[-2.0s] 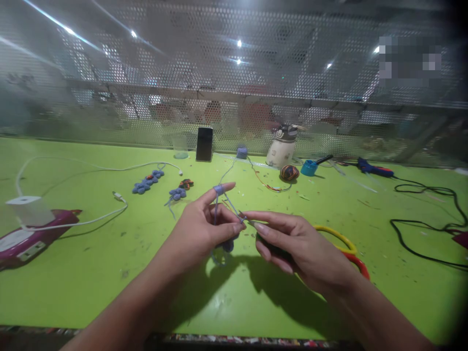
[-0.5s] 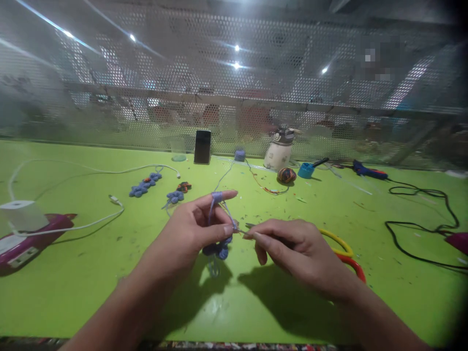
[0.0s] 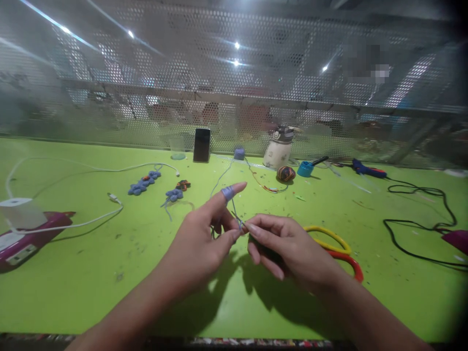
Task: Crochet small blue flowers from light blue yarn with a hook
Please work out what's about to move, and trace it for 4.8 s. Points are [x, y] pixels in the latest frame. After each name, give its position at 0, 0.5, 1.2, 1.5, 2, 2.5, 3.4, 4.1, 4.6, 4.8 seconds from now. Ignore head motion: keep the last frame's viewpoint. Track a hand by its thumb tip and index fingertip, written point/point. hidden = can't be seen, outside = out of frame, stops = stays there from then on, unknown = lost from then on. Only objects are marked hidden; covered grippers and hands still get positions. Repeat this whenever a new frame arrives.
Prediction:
crochet hook with dark green handle: [257, 237] [253, 225] [255, 227] [259, 233] [262, 230] [257, 229] [259, 225] [261, 227] [260, 224] [260, 221]
light blue crocheted yarn flower: [222, 231] [225, 247] [227, 252] [232, 253] [234, 237] [235, 235] [244, 237] [244, 241] [243, 237] [243, 234]
left hand: [242, 230]/[242, 184] [248, 222]/[232, 184] [247, 230]/[248, 200] [250, 234]/[249, 196] [248, 234]/[248, 187] [246, 243]/[242, 185] [252, 235]/[246, 198] [254, 233]/[247, 199] [251, 227]/[245, 198] [254, 229]/[243, 194]
right hand: [241, 226]/[242, 240] [251, 224]/[247, 233] [249, 221]/[246, 233] [253, 222]/[240, 215] [256, 220]/[244, 211] [258, 227]/[243, 216] [259, 228]/[245, 217] [249, 238]/[236, 218] [248, 235]/[239, 212] [247, 231]/[241, 210]

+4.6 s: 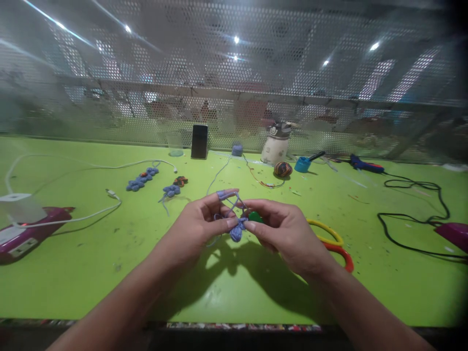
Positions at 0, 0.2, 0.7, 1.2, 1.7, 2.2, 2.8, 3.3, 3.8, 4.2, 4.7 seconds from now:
crochet hook with dark green handle: [254, 216] [253, 214] [251, 217] [255, 224] [258, 234] [251, 237] [247, 239] [245, 221] [255, 223] [251, 230] [260, 224]
light blue crocheted yarn flower: [237, 229] [236, 227] [234, 229] [238, 234] [237, 241] [236, 245] [237, 247] [232, 225] [232, 221] [232, 218] [234, 225]
left hand: [244, 219]/[240, 192] [247, 221]/[238, 188] [244, 224]/[237, 195] [244, 231]/[244, 203] [251, 239]/[246, 209] [247, 240]/[247, 212] [246, 240]/[249, 216] [239, 232]/[241, 198] [244, 226]/[236, 189] [240, 220]/[232, 186] [244, 225]/[238, 193]
right hand: [241, 227]/[233, 206] [241, 224]/[235, 204] [240, 224]/[231, 206] [268, 226]/[240, 226] [270, 235]/[242, 239] [271, 237]/[249, 249] [274, 239]/[257, 246] [261, 230]/[240, 222] [253, 225]/[248, 225] [239, 216]/[243, 225] [256, 225]/[249, 229]

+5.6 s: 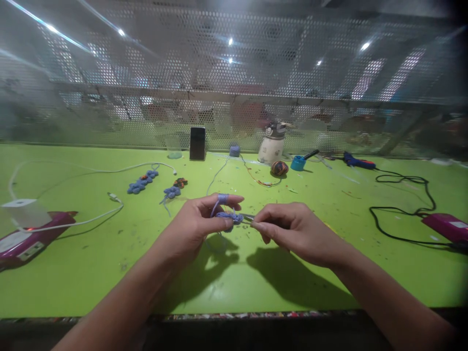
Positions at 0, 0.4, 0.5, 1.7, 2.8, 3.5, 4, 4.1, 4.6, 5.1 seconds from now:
crochet hook with dark green handle: [253, 223] [250, 223] [250, 223] [246, 230] [251, 230] [250, 232] [255, 235] [256, 235] [259, 238] [265, 240]
light blue crocheted yarn flower: [229, 218] [229, 215] [228, 214] [228, 227] [230, 229] [230, 227] [231, 232] [232, 232] [236, 237] [239, 244]
left hand: [241, 222]/[242, 200] [241, 218]/[242, 197] [242, 218]/[242, 197] [240, 240]/[250, 214] [244, 237]/[252, 210] [244, 235]/[250, 211] [247, 241]/[252, 214] [248, 242]/[253, 214] [252, 248]/[260, 217] [255, 258]/[267, 221]
right hand: [256, 227]/[260, 238] [248, 225]/[252, 236] [247, 225]/[252, 236] [246, 231]/[248, 242] [254, 231]/[253, 242] [250, 232]/[253, 244] [256, 235]/[255, 244] [257, 234]/[255, 242] [262, 238]/[262, 244] [271, 239]/[268, 246]

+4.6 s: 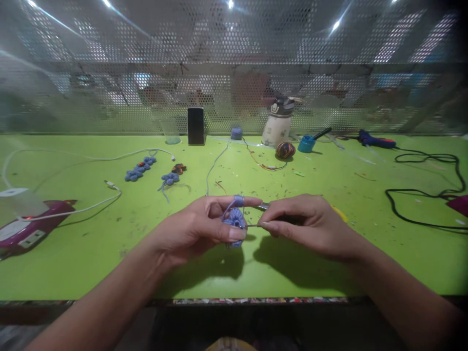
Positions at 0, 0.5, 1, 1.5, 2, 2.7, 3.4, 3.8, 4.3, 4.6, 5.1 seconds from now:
crochet hook with dark green handle: [260, 225] [267, 228] [269, 228] [266, 229] [266, 225] [268, 231] [263, 217] [262, 212] [264, 213] [265, 212] [267, 210]
light blue crocheted yarn flower: [234, 225] [238, 233] [239, 232] [237, 230] [237, 227] [237, 226] [236, 214] [237, 213] [239, 214] [237, 212] [234, 209]
left hand: [252, 238]/[261, 204] [255, 249]/[269, 207] [254, 248]/[269, 210] [254, 244]/[267, 212] [253, 240]/[264, 209] [253, 238]/[264, 210] [255, 223]/[252, 203] [252, 214]/[243, 209] [254, 213]/[241, 179] [251, 210]/[233, 173] [246, 207]/[223, 170]
right hand: [264, 226]/[263, 232] [273, 227]/[270, 234] [275, 229]/[273, 238] [271, 230]/[270, 237] [270, 225]/[269, 236] [274, 230]/[271, 239] [264, 221]/[265, 226] [264, 216]/[264, 223] [264, 215]/[264, 224] [264, 214]/[265, 223] [271, 211]/[266, 215]

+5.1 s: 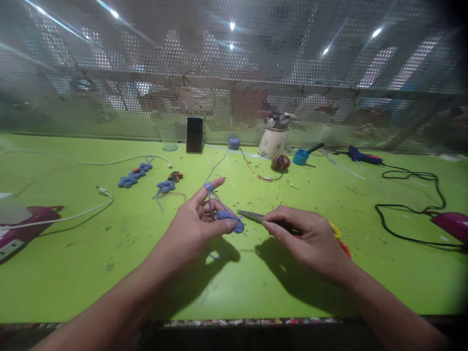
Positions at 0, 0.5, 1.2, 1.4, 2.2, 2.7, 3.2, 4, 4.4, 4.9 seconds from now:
crochet hook with dark green handle: [263, 223] [261, 224] [261, 225] [260, 226] [260, 222] [255, 233] [251, 231] [256, 225] [261, 230] [263, 233]
light blue crocheted yarn flower: [230, 221] [231, 220] [233, 223] [234, 225] [235, 227] [235, 228] [231, 215] [231, 223] [229, 229] [230, 233]
left hand: [243, 220]/[221, 181] [245, 219]/[222, 181] [248, 222]/[225, 182] [248, 225]/[225, 183] [248, 230]/[236, 188] [243, 229]/[217, 169] [239, 216]/[205, 170] [244, 228]/[207, 175] [241, 233]/[216, 174] [243, 237]/[219, 178]
right hand: [268, 224]/[263, 228] [264, 229]/[260, 235] [263, 228]/[260, 235] [261, 228]/[258, 236] [255, 224]/[258, 234] [248, 232]/[246, 235] [246, 219]/[241, 217] [257, 228]/[250, 227] [265, 234]/[256, 233] [272, 239]/[263, 241]

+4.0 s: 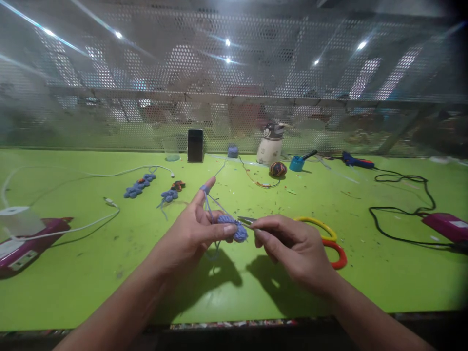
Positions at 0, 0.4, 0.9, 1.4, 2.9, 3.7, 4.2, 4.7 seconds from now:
crochet hook with dark green handle: [256, 230] [260, 234] [262, 237] [263, 240] [262, 247] [262, 244] [256, 241] [256, 237]
light blue crocheted yarn flower: [233, 228] [231, 234] [232, 238] [231, 239] [232, 242] [239, 233] [238, 232] [235, 237]
left hand: [244, 232]/[209, 184] [242, 236]/[217, 183] [243, 240]/[221, 187] [238, 241]/[229, 193] [238, 246]/[237, 194] [241, 238]/[247, 187] [250, 227]/[231, 192] [251, 236]/[228, 192]
right hand: [256, 233]/[251, 232] [264, 238]/[256, 237] [271, 243]/[262, 244] [271, 244]/[263, 246] [269, 247]/[263, 255] [251, 230]/[250, 235] [249, 233]/[249, 236] [252, 238]/[252, 241]

